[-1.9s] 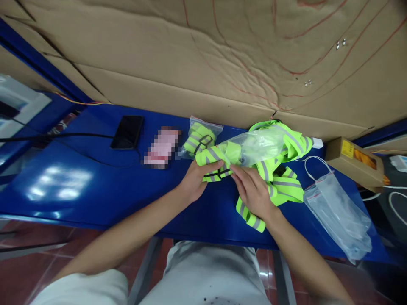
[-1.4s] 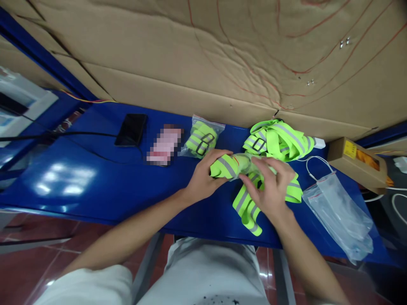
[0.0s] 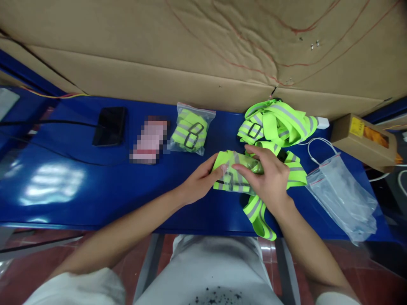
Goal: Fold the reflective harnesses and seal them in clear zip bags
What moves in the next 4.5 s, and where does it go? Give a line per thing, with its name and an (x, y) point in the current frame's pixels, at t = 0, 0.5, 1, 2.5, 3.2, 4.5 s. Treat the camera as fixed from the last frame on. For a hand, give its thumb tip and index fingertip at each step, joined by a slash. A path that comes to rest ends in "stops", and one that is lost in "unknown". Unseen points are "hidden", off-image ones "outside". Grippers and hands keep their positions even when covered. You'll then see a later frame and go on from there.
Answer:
neon reflective harness: (235, 172) (227, 164) (220, 148) (218, 155) (228, 181) (219, 182)
clear zip bag: (242, 171) (231, 162) (238, 135) (223, 146) (227, 180) (219, 179)
left hand: (228, 164)/(234, 157) (221, 153)/(223, 149) (208, 143)/(214, 142) (213, 151)/(204, 157) (239, 180)/(243, 163) (217, 147)/(226, 150)
right hand: (233, 165)/(244, 148) (235, 174)/(226, 147) (226, 178)/(221, 172) (214, 178)/(205, 157) (250, 162)/(231, 159) (247, 162)/(249, 166)

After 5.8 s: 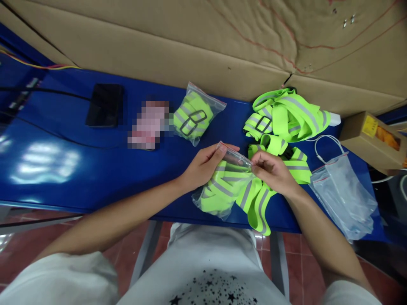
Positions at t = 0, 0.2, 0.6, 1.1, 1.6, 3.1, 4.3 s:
neon reflective harness: (223, 186) (223, 192) (224, 198) (220, 201) (223, 199) (237, 88) (236, 96)
clear zip bag: (223, 182) (223, 187) (224, 195) (220, 197) (223, 197) (237, 85) (238, 93)
neon reflective harness with black buckle: (272, 185) (272, 185) (272, 185) (272, 185) (272, 185) (272, 185) (262, 179)
bagged reflective harness with black sliders: (194, 115) (194, 115) (194, 115) (194, 115) (194, 115) (204, 72) (202, 77)
left hand: (230, 146)/(239, 151) (232, 149)/(241, 155) (238, 158)/(246, 161) (237, 161)/(237, 170) (239, 165)/(238, 173) (214, 93)/(195, 57) (242, 190)/(225, 192)
right hand: (249, 167)/(253, 170) (249, 169)/(252, 171) (243, 170)/(248, 174) (237, 173)/(243, 174) (240, 171)/(243, 177) (263, 48)/(254, 44) (287, 152)/(284, 151)

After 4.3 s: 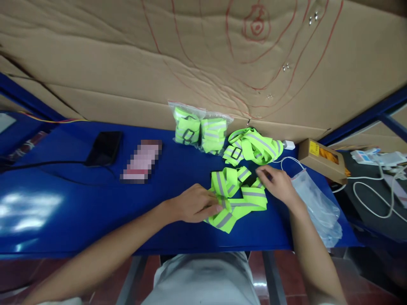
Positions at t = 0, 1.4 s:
neon reflective harness with black buckle: (237, 197) (219, 215)
left hand: (221, 209)/(209, 214) (218, 192)/(223, 183)
right hand: (256, 173)/(256, 172) (222, 201)/(225, 172)

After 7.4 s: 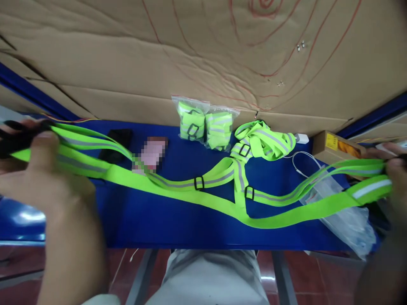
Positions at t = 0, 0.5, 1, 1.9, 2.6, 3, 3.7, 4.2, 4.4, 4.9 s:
neon reflective harness with black buckle: hidden hidden (234, 199) (233, 202) (234, 202) (237, 202) (235, 227) (240, 259) (240, 232) (240, 209)

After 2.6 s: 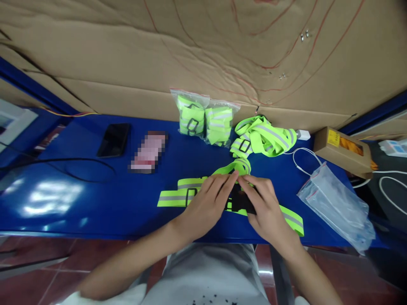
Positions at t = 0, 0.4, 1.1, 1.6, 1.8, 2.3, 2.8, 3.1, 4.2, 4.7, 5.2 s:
neon reflective harness with black buckle: (232, 197) (235, 196) (232, 221) (236, 251) (237, 225) (237, 203) (234, 200) (233, 195) (228, 184) (225, 181) (228, 183)
left hand: (217, 195)/(240, 172) (234, 243)/(240, 165) (210, 280)/(243, 229) outside/(230, 300) (236, 274)/(229, 265) (258, 217)/(260, 194) (251, 201)/(251, 180) (237, 195)/(262, 189) (235, 197)/(244, 186) (228, 184)/(235, 172) (230, 188)/(236, 163)
right hand: (255, 205)/(236, 177) (254, 203)/(253, 172) (262, 218)/(251, 218) (272, 254)/(258, 243) (261, 224)/(248, 218) (250, 188)/(237, 180) (246, 194)/(244, 172) (258, 174)/(243, 168) (241, 186)/(233, 166) (243, 195)/(234, 159) (234, 188)/(232, 166)

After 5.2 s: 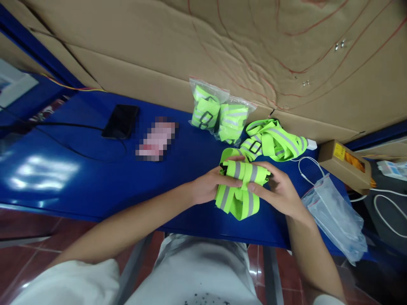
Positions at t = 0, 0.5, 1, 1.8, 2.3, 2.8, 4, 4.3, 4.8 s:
neon reflective harness with black buckle: (240, 182) (239, 194) (239, 188) (226, 159) (220, 152) (227, 162) (235, 177) stops
left hand: (245, 187)/(249, 164) (246, 216)/(258, 188) (237, 195)/(247, 159) (215, 160)/(226, 124) (215, 151)/(218, 118) (226, 166)/(226, 131) (242, 178)/(251, 173) (218, 159)/(236, 163) (236, 184)/(242, 167)
right hand: (247, 188)/(246, 166) (259, 202)/(251, 188) (259, 208)/(258, 169) (247, 181)/(252, 175) (236, 186)/(244, 190) (251, 193)/(250, 172) (244, 165)/(232, 146) (249, 160)/(227, 152) (239, 172)/(232, 147)

